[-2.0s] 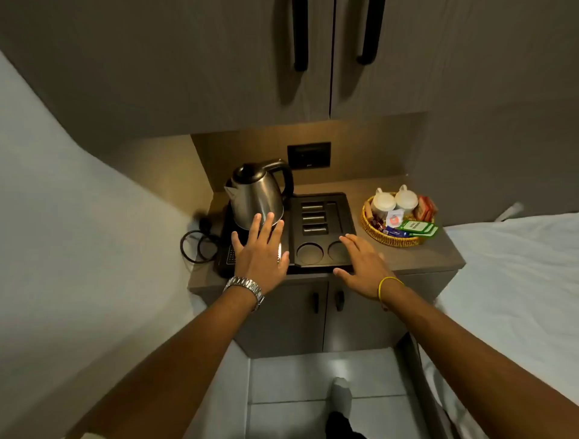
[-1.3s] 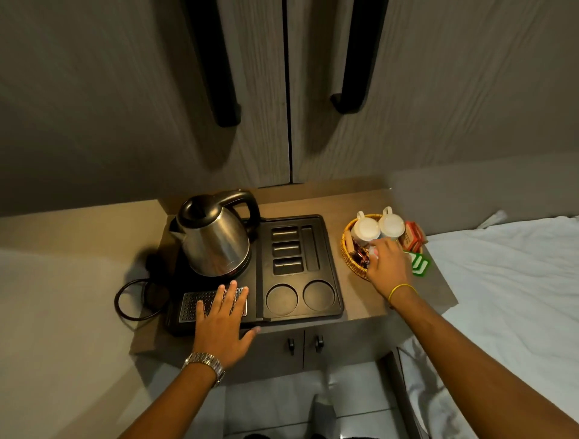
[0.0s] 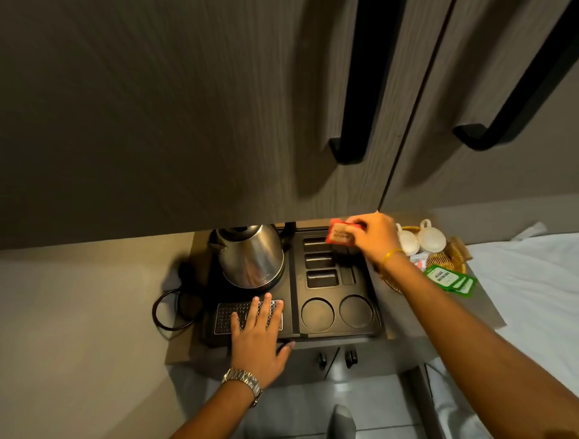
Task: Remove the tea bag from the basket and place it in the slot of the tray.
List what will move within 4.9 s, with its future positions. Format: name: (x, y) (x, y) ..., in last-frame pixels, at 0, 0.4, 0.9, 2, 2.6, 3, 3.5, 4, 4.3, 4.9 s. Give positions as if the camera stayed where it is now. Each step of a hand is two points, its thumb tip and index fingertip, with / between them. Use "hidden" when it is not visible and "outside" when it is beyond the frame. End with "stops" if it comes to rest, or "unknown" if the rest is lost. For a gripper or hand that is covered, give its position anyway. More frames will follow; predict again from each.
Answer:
orange tea bags: (342, 234) (314, 239) (314, 240) (316, 234) stops
green tea bags: (450, 280) (450, 280) (450, 280) (443, 265) (446, 263) (440, 262) (335, 242) (316, 252) stops
right hand: (348, 228)/(347, 225) (320, 236)/(322, 233) (318, 239)/(322, 237) (434, 273)/(458, 272) (450, 264)/(469, 265) (447, 259)/(452, 255) (335, 238)/(336, 232) (323, 253)/(316, 240) (322, 254)/(315, 240) (317, 249)/(318, 236)

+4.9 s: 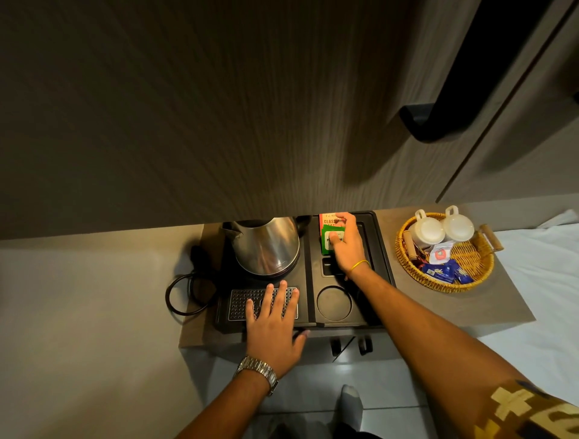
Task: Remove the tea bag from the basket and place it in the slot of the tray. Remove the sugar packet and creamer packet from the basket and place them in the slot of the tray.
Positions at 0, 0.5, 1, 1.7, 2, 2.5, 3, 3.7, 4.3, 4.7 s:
white packet with red logo: (441, 253) (441, 253) (441, 253) (442, 253) (440, 254) (344, 257) (334, 266) (338, 262) stops
blue sachet: (448, 271) (448, 271) (448, 271) (448, 271) (448, 271) (448, 271) (448, 271) (448, 271) (443, 265) (457, 254)
right hand: (335, 235)/(336, 221) (330, 231)/(328, 225) (374, 230)/(374, 217) (447, 251)/(453, 241) (452, 252)/(452, 250) (351, 256)/(352, 253) (341, 268)/(340, 263) (442, 268)/(451, 266) (442, 269)/(443, 266) (463, 260)/(463, 255)

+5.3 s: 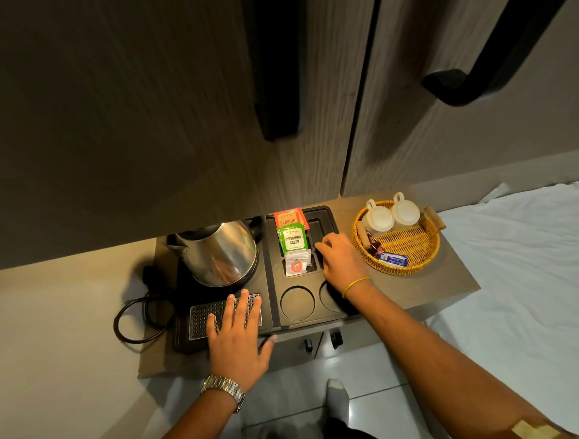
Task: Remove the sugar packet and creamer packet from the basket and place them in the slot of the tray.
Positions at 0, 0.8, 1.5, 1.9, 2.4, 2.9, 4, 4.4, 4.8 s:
blue sachet: (360, 244) (318, 249) (324, 256) stops
red sachet: (375, 245) (375, 245) (375, 245) (375, 245) (373, 237) (349, 218) (315, 232) stops
right hand: (329, 260)/(321, 249) (324, 265)/(318, 252) (380, 236)/(380, 238) (369, 241)/(370, 246) (376, 240)/(376, 246) (350, 227)/(347, 235) (324, 238)/(323, 237) (326, 224)/(326, 221) (371, 238)/(373, 208)

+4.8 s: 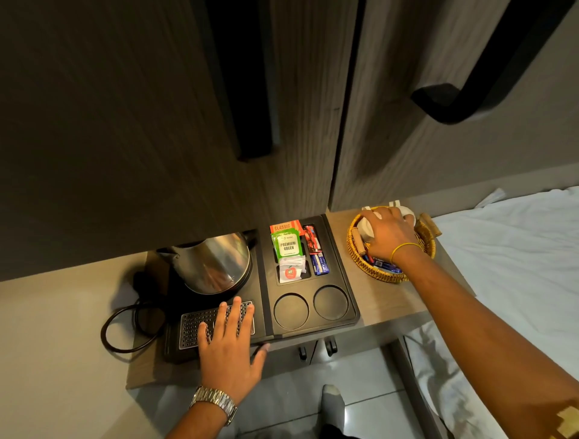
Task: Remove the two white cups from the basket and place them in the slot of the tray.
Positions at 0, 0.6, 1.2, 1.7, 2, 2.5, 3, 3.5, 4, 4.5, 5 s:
white cup: (369, 227) (329, 246) (279, 315) stops
white cup: (404, 215) (404, 215) (404, 215) (404, 215) (394, 220) (368, 234) (326, 302) (308, 309) (287, 323) stops
black tray: (261, 285) (261, 285) (261, 285) (261, 285) (261, 285) (261, 285) (261, 285) (261, 285) (261, 285) (259, 288) (264, 307)
left hand: (266, 348)/(248, 309) (266, 349)/(247, 308) (265, 353)/(247, 310) (265, 351)/(248, 310) (266, 349)/(247, 309) (267, 350)/(248, 309) (267, 350)/(248, 309) (267, 350)/(248, 308) (182, 312)/(153, 303) (175, 298)/(164, 318) (189, 322)/(190, 330)
right hand: (366, 245)/(368, 215) (332, 265)/(325, 226) (287, 330)/(277, 291) (348, 249)/(350, 220) (387, 240)/(390, 210) (364, 256)/(364, 221) (334, 320)/(330, 281) (325, 323)/(322, 283) (326, 282)/(354, 267) (320, 281)/(348, 285) (329, 291)/(335, 311)

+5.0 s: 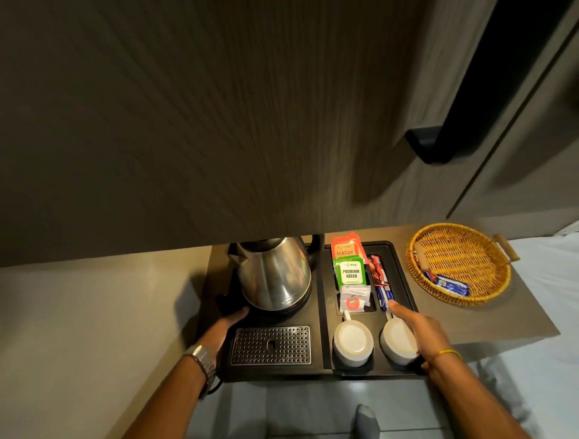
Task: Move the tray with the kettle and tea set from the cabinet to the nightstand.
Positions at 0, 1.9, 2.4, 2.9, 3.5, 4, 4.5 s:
black tray: (320, 310) hidden hidden hidden hidden hidden outside

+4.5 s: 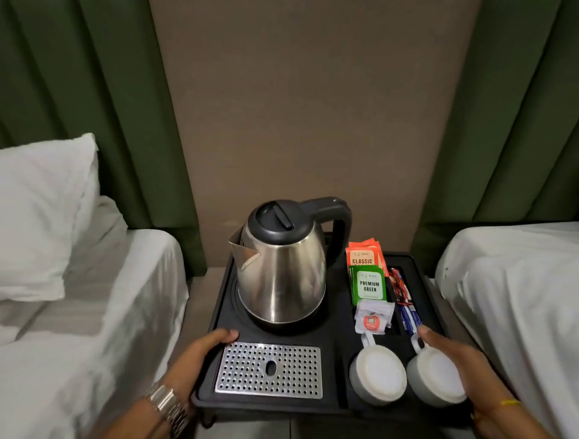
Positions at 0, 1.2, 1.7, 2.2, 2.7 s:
black tray: (327, 333) (329, 314) (324, 310) stops
left hand: (242, 339)/(248, 346) (271, 310)/(253, 328) (260, 304)/(248, 317) (261, 304)/(254, 301) (265, 306)/(256, 300)
right hand: (415, 334)/(411, 344) (377, 297)/(378, 307) (379, 298)/(384, 305) (380, 303)/(384, 306) (382, 306)/(387, 295)

